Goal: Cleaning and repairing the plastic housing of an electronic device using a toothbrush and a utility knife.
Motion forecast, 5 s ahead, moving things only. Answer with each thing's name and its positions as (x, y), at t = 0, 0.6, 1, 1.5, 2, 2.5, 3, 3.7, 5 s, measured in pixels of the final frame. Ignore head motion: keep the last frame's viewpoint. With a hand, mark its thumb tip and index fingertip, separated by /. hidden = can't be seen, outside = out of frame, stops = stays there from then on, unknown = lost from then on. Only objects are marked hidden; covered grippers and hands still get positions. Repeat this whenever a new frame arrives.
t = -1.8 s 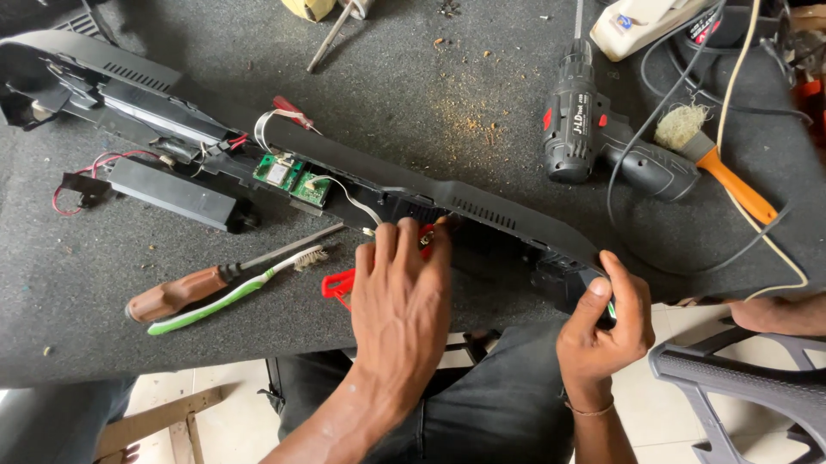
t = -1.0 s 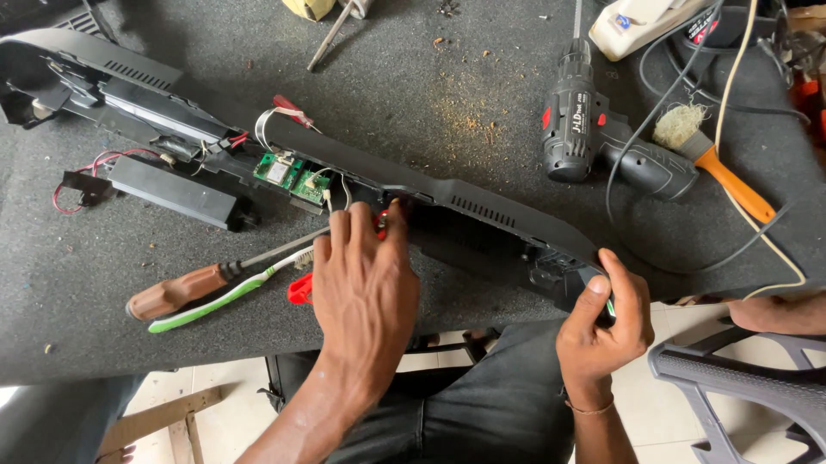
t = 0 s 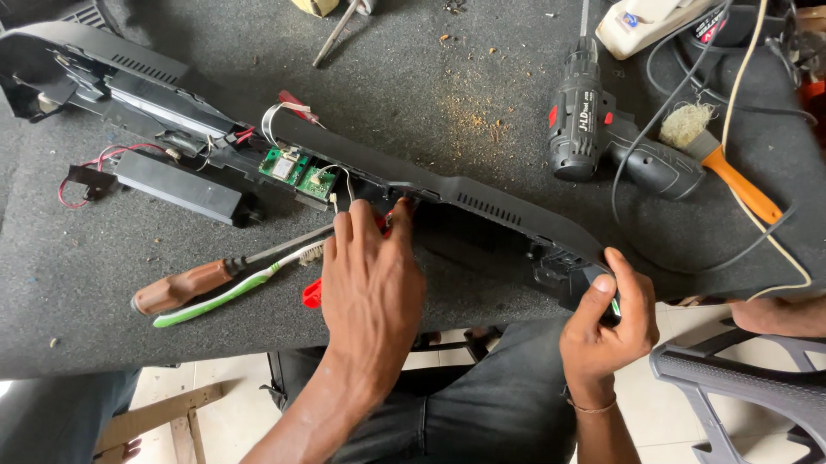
red utility knife: (355, 254) (364, 257) (458, 284) (438, 276) (445, 278) (405, 270) (395, 265) (407, 261) (406, 259)
left hand: (392, 247)/(397, 202) (402, 245)/(402, 209) (498, 271)/(492, 241) (470, 272)/(481, 234) (490, 260)/(483, 250) (450, 248)/(446, 230) (438, 251)/(437, 227) (447, 253)/(449, 230) (449, 252)/(453, 227)

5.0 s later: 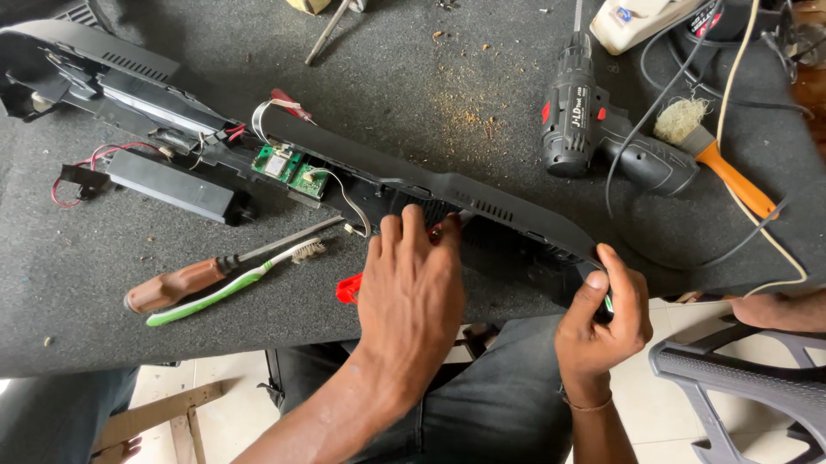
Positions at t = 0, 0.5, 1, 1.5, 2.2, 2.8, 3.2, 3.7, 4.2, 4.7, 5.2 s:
red utility knife: (399, 256) (403, 259) (390, 252) (387, 258) (386, 250) (436, 267) (447, 269) (437, 268) (366, 265) (429, 264) (447, 276)
left hand: (441, 249)/(446, 224) (443, 251)/(446, 228) (423, 254)/(437, 217) (414, 268)/(433, 213) (418, 256)/(433, 210) (475, 268)/(480, 227) (488, 267)/(493, 253) (478, 267)/(481, 231) (402, 265)/(415, 213) (472, 258)/(472, 254) (484, 273)/(487, 260)

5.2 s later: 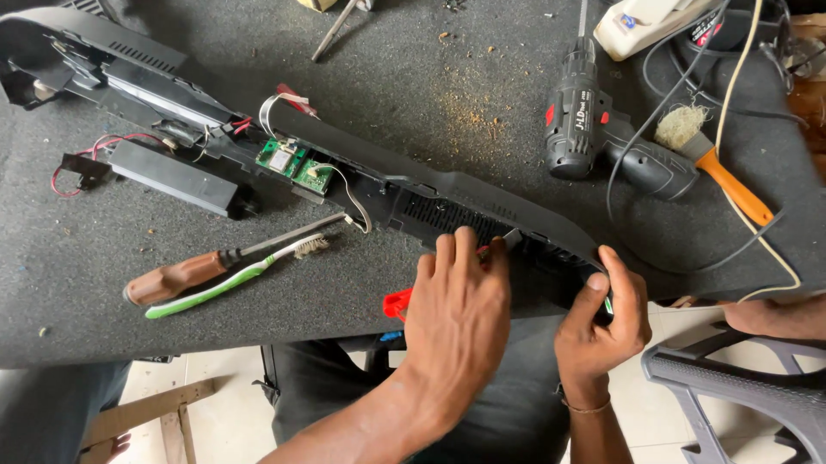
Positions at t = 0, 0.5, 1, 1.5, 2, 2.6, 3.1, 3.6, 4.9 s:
red utility knife: (449, 275) (441, 269) (432, 268) (424, 267) (429, 272) (442, 270) (419, 267) (413, 266) (425, 270)
left hand: (486, 273)/(489, 259) (481, 264)/(482, 247) (472, 260)/(471, 248) (461, 267)/(464, 246) (472, 267)/(474, 247) (481, 267)/(481, 252) (461, 261)/(458, 244) (452, 271)/(458, 242) (466, 263)/(466, 246)

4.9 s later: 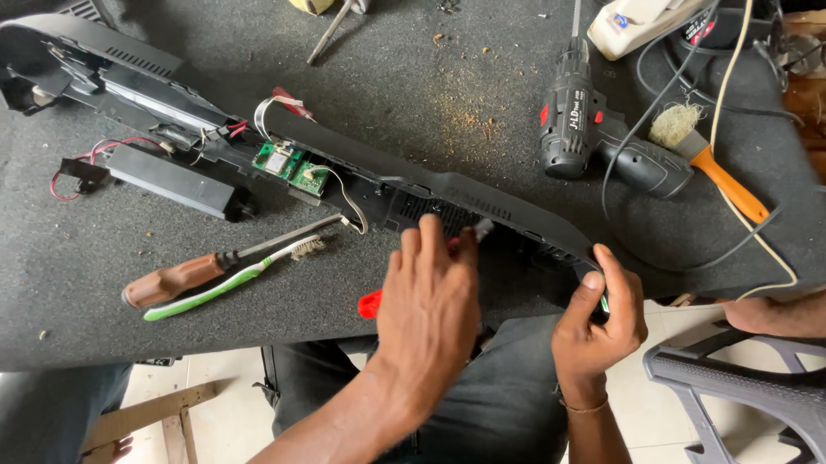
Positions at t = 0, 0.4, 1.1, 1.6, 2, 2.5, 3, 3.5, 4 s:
red utility knife: (421, 269) (415, 266) (433, 270) (419, 274) (409, 270) (392, 259) (339, 265) stops
left hand: (462, 263)/(462, 245) (450, 272)/(455, 238) (470, 268)/(472, 249) (459, 261)/(454, 234) (440, 271)/(454, 229) (413, 249)/(420, 227) (362, 262)/(372, 212) (370, 243)/(375, 213) (367, 249)/(374, 210)

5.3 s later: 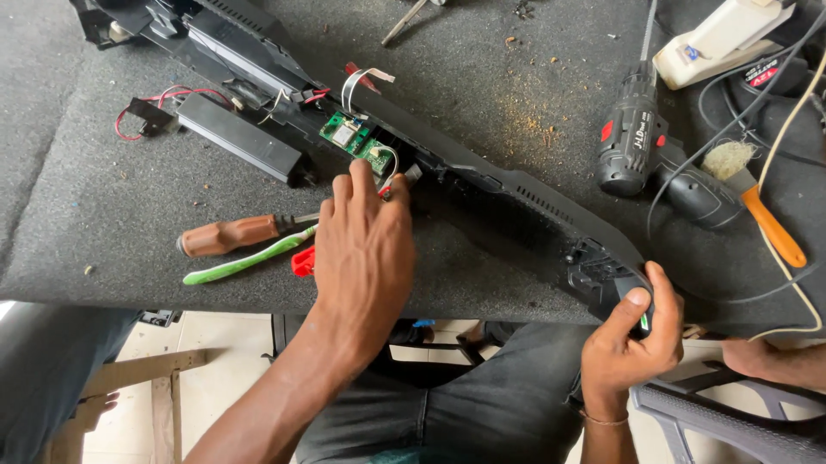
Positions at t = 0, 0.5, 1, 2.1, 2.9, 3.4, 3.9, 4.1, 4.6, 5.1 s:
long black plastic housing: (395, 147) (395, 145) (394, 146) (365, 131) (402, 149) (406, 148) (408, 148) (409, 149) (404, 149) (408, 141)
red utility knife: (354, 223) (378, 265) (357, 301) (343, 272) (339, 279) (104, 228) (153, 207) stops
green and white toothbrush: (272, 251) (272, 251) (272, 251) (272, 251) (272, 251) (272, 251) (272, 251) (297, 264) (428, 253) (472, 265)
left hand: (399, 209)/(397, 189) (405, 271)/(415, 228) (358, 307)/(359, 262) (331, 276)/(346, 244) (336, 281)/(345, 246) (121, 223)/(100, 187) (238, 241)/(238, 222) (292, 281)/(286, 248) (420, 283)/(441, 226) (460, 299)/(486, 239)
right hand: (648, 293)/(654, 269) (649, 291)/(656, 269) (636, 302)/(664, 275) (609, 248)/(587, 220) (617, 223)/(603, 188) (621, 236)/(635, 208) (618, 235)/(637, 207) (617, 239)/(636, 201) (622, 243)/(629, 199) (626, 240)/(631, 200)

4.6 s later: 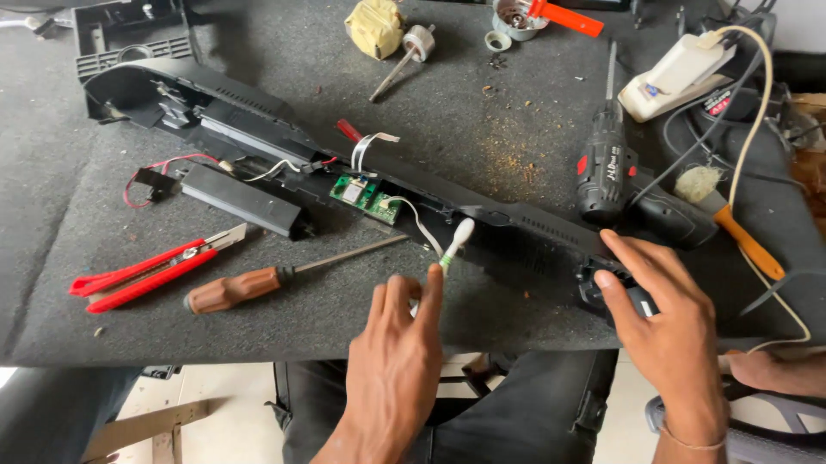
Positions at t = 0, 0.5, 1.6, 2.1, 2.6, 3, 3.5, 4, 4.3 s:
green and white toothbrush: (423, 294) (467, 302) (480, 308) (494, 314) (514, 320) (530, 322) (475, 294) (524, 370) (542, 331)
left hand: (417, 324)/(433, 268) (457, 337)/(477, 277) (505, 360)/(483, 273) (501, 346)/(496, 275) (505, 331)/(509, 274) (545, 336)/(530, 285) (479, 308)/(498, 280) (522, 387)/(525, 334) (542, 366)/(538, 298)

